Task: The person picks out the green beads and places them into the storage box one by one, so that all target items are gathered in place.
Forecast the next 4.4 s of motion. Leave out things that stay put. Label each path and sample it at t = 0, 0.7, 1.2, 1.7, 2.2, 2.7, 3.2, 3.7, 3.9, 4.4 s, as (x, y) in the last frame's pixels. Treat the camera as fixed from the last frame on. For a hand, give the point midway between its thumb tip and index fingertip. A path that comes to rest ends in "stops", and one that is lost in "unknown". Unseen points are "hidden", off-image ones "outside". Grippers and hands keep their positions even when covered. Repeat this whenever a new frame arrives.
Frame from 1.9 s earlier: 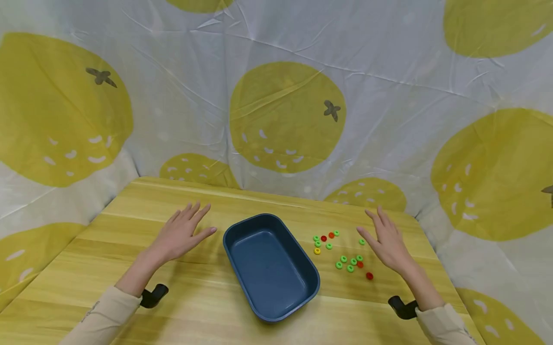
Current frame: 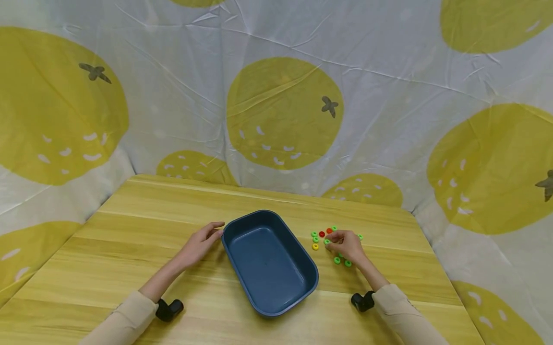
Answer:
green ring bead: (327, 242) (328, 243) (324, 225) (285, 203) (244, 223) (238, 242) stops
right hand: (322, 243) (322, 244) (318, 227) (277, 205) (237, 224) (230, 243) (234, 237) (261, 208) (280, 202) (308, 226)

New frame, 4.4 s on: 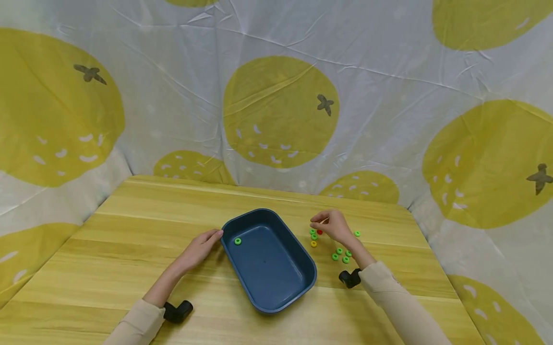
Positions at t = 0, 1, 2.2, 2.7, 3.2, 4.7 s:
green ring bead: (314, 237) (313, 236) (276, 198) (248, 221) (246, 236) (247, 237)
right hand: (305, 224) (306, 239) (270, 200) (241, 222) (238, 238) (276, 205)

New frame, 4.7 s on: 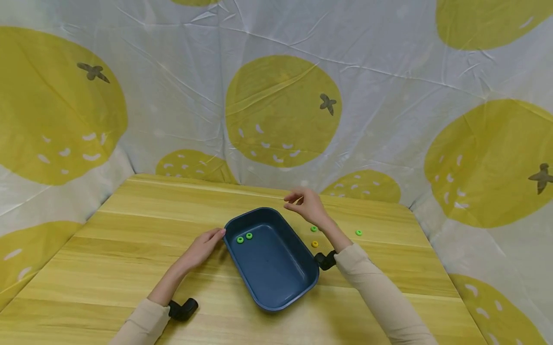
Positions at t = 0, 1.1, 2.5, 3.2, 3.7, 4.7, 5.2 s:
green ring bead: (314, 229) (313, 228) (295, 201) (256, 216) (256, 233) stops
right hand: (278, 204) (305, 229) (284, 202) (246, 217) (246, 234) (252, 218) (286, 198)

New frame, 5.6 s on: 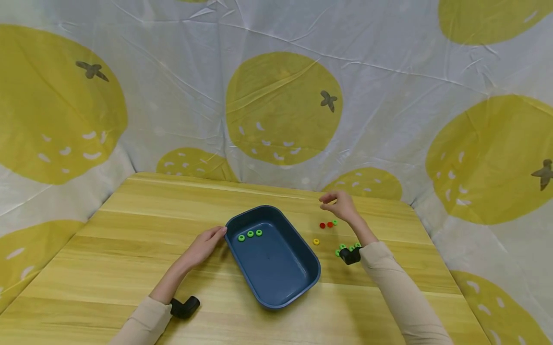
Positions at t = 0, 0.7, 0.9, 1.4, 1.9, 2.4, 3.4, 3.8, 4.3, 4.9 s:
green ring bead: (334, 222) (334, 222) (335, 221) (335, 221) (329, 210) (307, 197) (258, 221) (249, 244) stops
right hand: (314, 204) (329, 217) (329, 221) (329, 223) (322, 210) (300, 199) (251, 223) (240, 244) (240, 248) (246, 231)

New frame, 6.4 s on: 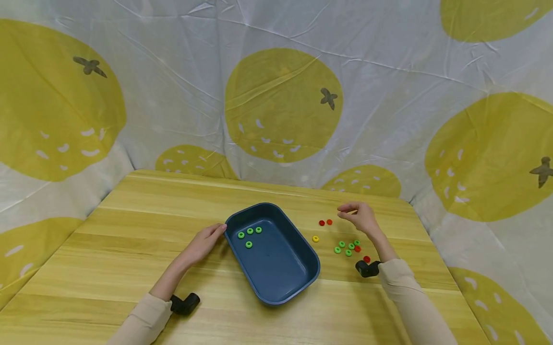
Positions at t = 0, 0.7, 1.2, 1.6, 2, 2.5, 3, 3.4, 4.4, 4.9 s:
green ring bead: (359, 227) (359, 227) (358, 226) (350, 216) (328, 203) (300, 198) (272, 203) (256, 223) (258, 239) (258, 239)
right hand: (334, 213) (353, 226) (352, 226) (343, 215) (321, 204) (292, 199) (263, 205) (249, 224) (249, 235) (254, 214)

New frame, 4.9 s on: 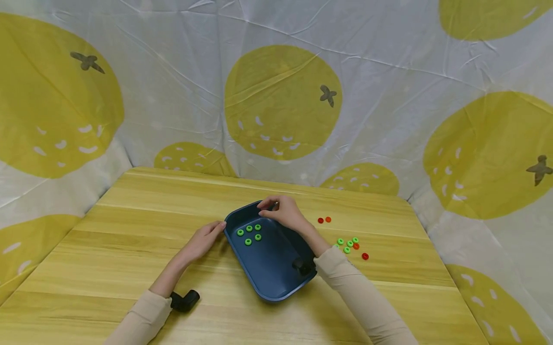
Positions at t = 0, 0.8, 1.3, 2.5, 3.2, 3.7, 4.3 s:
green ring bead: (340, 241) (340, 241) (340, 241) (340, 240) (326, 215) (288, 202) (254, 219)
right hand: (253, 211) (288, 206) (313, 214) (333, 241) (318, 217) (280, 204) (245, 219)

